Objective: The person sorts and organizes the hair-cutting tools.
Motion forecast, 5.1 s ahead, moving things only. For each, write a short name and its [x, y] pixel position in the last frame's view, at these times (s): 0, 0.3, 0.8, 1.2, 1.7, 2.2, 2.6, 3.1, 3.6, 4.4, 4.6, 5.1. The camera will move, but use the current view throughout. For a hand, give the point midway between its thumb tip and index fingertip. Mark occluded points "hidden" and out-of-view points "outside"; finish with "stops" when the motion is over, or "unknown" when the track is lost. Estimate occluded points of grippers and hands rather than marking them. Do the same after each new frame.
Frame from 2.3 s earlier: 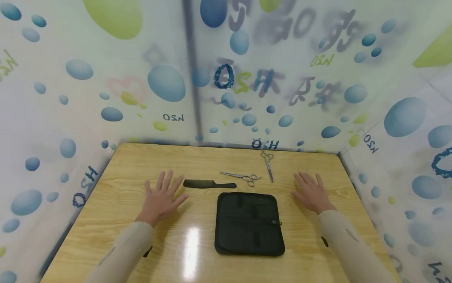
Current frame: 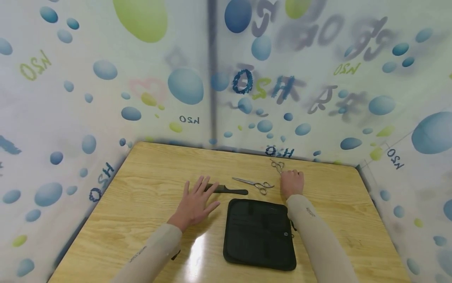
silver thinning shears: [281, 172] [280, 173] [280, 177] [282, 177] [272, 177] [258, 184] [252, 193] [248, 197] [248, 198] [231, 199] [229, 201] [229, 204]
right hand: [281, 180] [282, 180] [283, 183] [283, 184] [274, 181] [260, 185] [250, 193] [248, 196] [247, 197] [271, 199] [274, 204] [277, 214]

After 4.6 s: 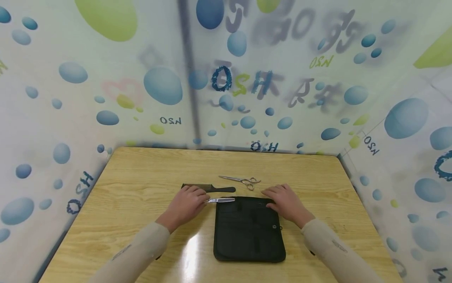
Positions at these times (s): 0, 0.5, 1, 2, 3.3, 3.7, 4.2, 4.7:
silver thinning shears: [215, 200] [215, 203] [217, 205] [222, 206] [230, 206] stops
left hand: [205, 201] [205, 204] [207, 205] [213, 206] [220, 206] [222, 205] [220, 205] [212, 207]
right hand: [260, 199] [264, 209] stops

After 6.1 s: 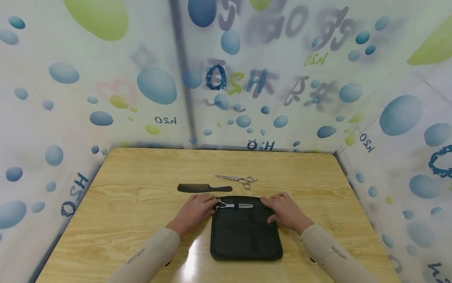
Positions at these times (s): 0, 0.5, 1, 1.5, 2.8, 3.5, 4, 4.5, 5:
silver thinning shears: [231, 205] [233, 206] [238, 205] stops
left hand: [214, 206] [215, 207] [221, 207] [224, 207] [228, 206] [225, 204] [208, 196] [199, 197] [196, 199]
right hand: [260, 211] [260, 211] [260, 211] [260, 211] [260, 210] [259, 204] [263, 196] [257, 188] [250, 184]

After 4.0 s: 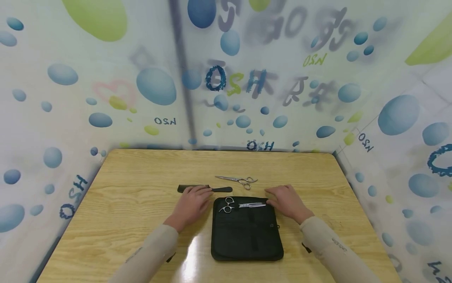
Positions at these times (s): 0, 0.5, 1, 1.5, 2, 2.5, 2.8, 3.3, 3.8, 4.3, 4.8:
silver pointed hair scissors: [239, 181] [239, 181] [239, 181] [239, 181] [239, 181] [240, 182] [241, 183] [243, 178] [244, 178] [245, 184] [248, 188]
left hand: [208, 197] [200, 198] [196, 200] [204, 196] [227, 180] [229, 182] [227, 184] [230, 180] [233, 179] [234, 185] [237, 189]
right hand: [263, 196] [257, 189] [250, 185] [248, 184] [254, 185] [256, 186] [257, 187] [258, 184] [255, 179] [249, 183] [245, 188]

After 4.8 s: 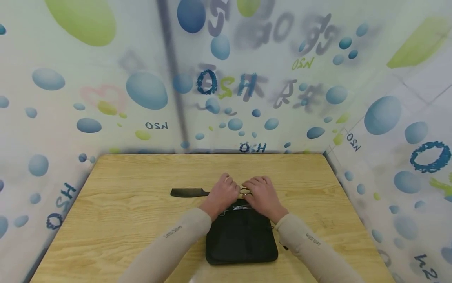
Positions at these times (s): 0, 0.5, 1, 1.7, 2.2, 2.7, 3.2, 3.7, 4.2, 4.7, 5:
silver pointed hair scissors: [242, 190] [242, 193] [242, 196] [254, 198] [261, 204] [267, 212] [269, 214] [264, 215] [262, 214] [260, 215] [256, 217]
left hand: [231, 191] [232, 192] [233, 194] [214, 201] [208, 214] [207, 220] stops
right hand: [239, 190] [238, 193] [242, 197] [254, 199] [261, 205] [270, 212] [270, 215] [264, 215] [263, 214] [261, 214] [257, 217]

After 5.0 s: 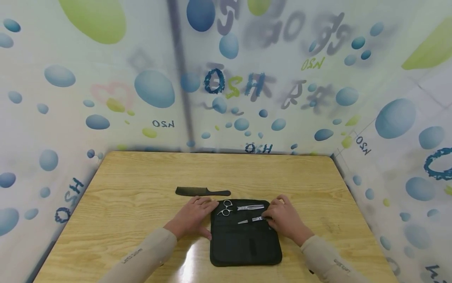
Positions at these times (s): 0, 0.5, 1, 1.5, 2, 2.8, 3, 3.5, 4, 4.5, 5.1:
silver pointed hair scissors: [261, 219] [256, 219] [253, 220] [252, 220] [253, 219] [249, 220] stops
right hand: [262, 218] [257, 219] [253, 219] [253, 219] [261, 218] [259, 222] [257, 223] [254, 224] [253, 223] [253, 223] [256, 218]

